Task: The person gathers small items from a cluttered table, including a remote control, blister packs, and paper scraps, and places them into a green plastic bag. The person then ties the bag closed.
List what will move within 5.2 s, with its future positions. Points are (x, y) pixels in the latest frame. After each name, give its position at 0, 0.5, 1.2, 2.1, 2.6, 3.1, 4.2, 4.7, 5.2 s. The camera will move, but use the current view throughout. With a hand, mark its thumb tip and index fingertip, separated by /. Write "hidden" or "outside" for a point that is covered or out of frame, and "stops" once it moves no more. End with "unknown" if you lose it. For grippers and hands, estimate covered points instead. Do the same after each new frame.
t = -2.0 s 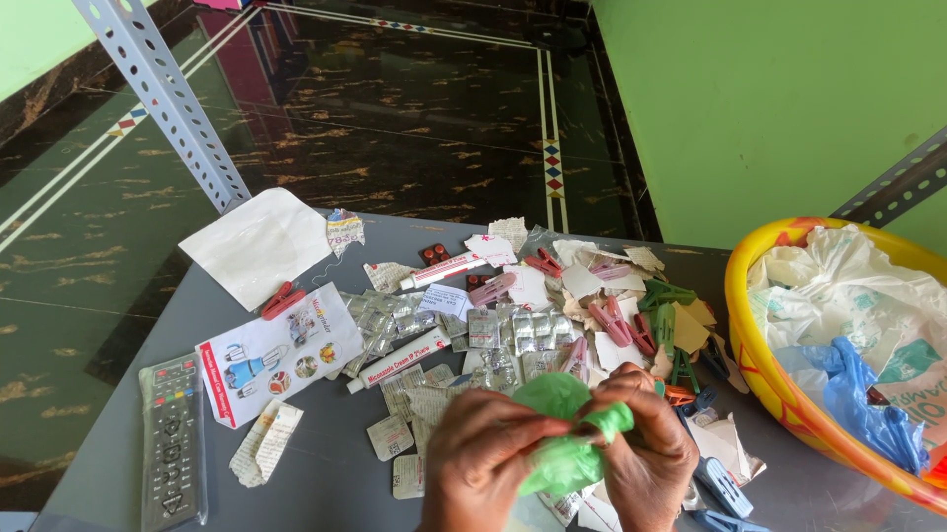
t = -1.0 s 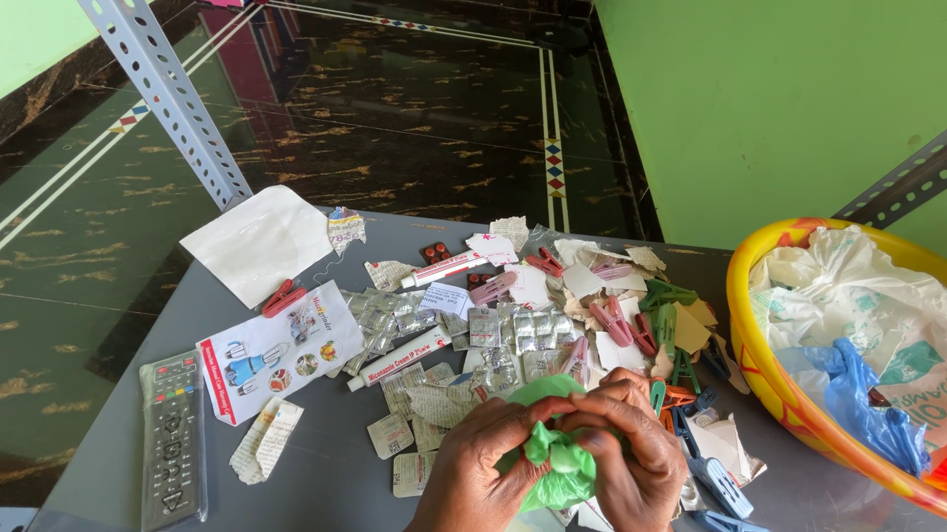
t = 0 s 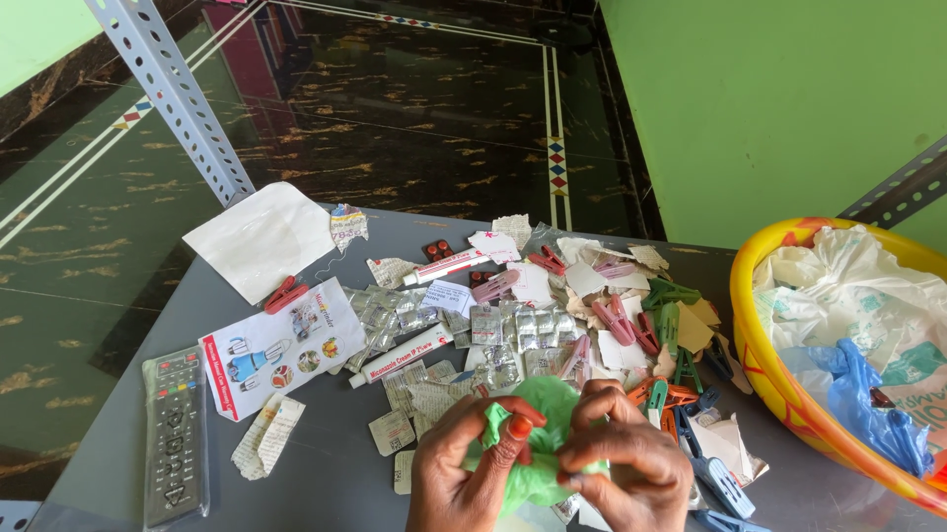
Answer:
green plastic bag: (537, 446) (549, 452) (549, 451) (548, 454) (514, 459) (515, 468) (527, 455) (519, 450) (521, 440)
left hand: (527, 424)/(533, 421) (550, 446)/(548, 441) (527, 472)/(534, 453) (518, 452)/(522, 427) (505, 476)/(504, 461) (512, 432)/(522, 445) (536, 439)/(532, 423) (494, 403)/(493, 400) (529, 449)/(499, 366)
right hand: (561, 490)/(569, 460) (587, 444)/(592, 434) (580, 449)/(585, 441) (528, 500)/(549, 420) (519, 482)/(526, 448) (531, 467)/(552, 437) (547, 437)/(567, 418) (560, 439)/(572, 428) (566, 416)/(582, 384)

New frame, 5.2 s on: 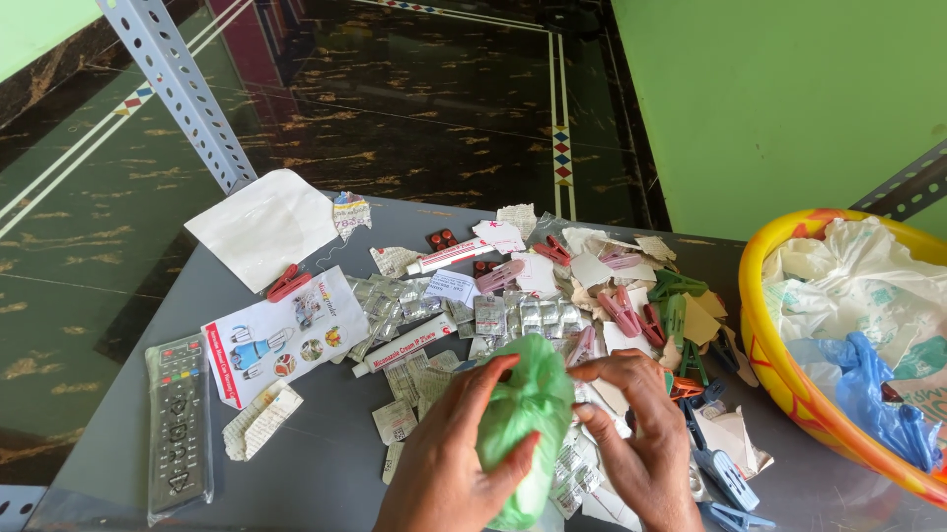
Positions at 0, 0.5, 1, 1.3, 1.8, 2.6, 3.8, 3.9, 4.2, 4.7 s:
green plastic bag: (524, 429) (491, 380) (585, 349) (531, 373) (491, 371) (541, 449) (556, 448) stops
left hand: (531, 437)/(501, 355) (393, 360)/(390, 322) (437, 367)/(443, 315) (412, 355)/(447, 331) (428, 367)/(425, 337) (516, 401)/(515, 364) (542, 429)/(541, 394) (540, 428)/(540, 390) (538, 424)/(532, 362) (545, 429)/(538, 400)
right hand: (569, 405)/(585, 373) (582, 406)/(593, 333) (592, 398)/(659, 324) (562, 421)/(568, 400) (579, 416)/(552, 393) (560, 417)/(570, 389) (584, 413)/(590, 403) (582, 421)/(589, 409) (568, 436)/(579, 416) (571, 431)/(576, 412)

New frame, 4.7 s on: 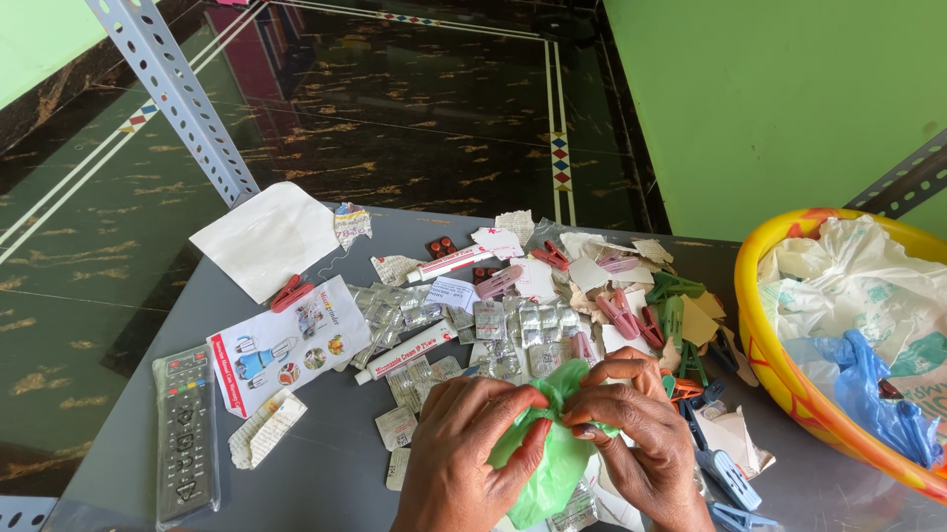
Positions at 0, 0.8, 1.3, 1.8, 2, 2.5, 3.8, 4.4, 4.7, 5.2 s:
green plastic bag: (552, 446) (547, 452) (549, 452) (552, 452) (532, 451) (549, 457) (542, 445) (538, 438) (539, 444) (534, 445)
left hand: (542, 429)/(535, 401) (547, 436)/(538, 405) (552, 447)/(537, 412) (549, 425)/(530, 419) (526, 406)/(520, 415) (533, 410)/(532, 412) (549, 410)/(534, 403) (533, 398)/(516, 396) (535, 402)/(517, 404) (520, 396)/(501, 401)
right hand: (568, 431)/(572, 412) (562, 429)/(567, 411) (569, 429)/(563, 412) (555, 432)/(560, 402) (535, 450)/(549, 398) (559, 412)/(563, 395) (560, 417)/(572, 402) (553, 422)/(569, 394) (547, 417)/(560, 400) (568, 418)/(574, 403)

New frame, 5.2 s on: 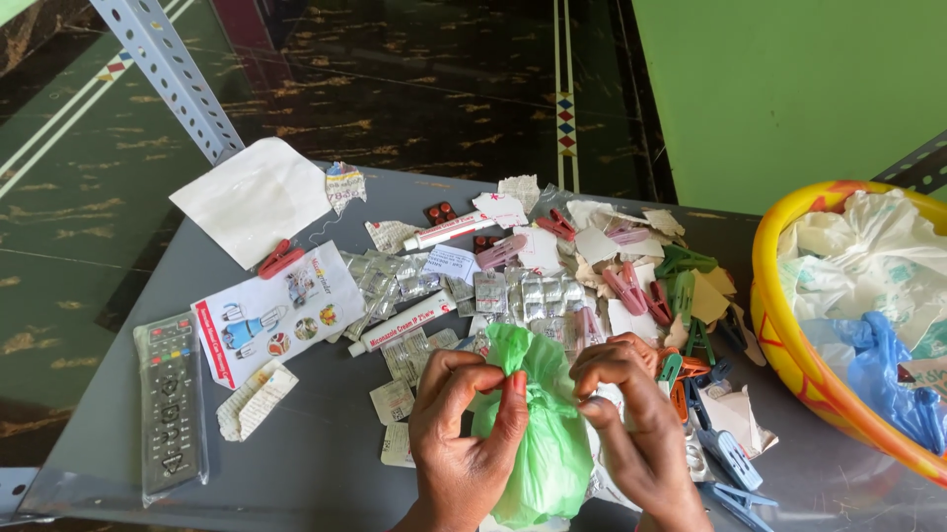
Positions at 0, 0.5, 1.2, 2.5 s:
green plastic bag: (537, 432) (538, 431) (568, 442) (542, 441)
left hand: (523, 379)/(503, 384) (519, 378)/(503, 382) (562, 422)/(561, 392) (536, 400)/(540, 401)
right hand: (574, 404)/(580, 387) (570, 410)/(580, 396) (570, 425)/(575, 396) (585, 402)/(583, 384)

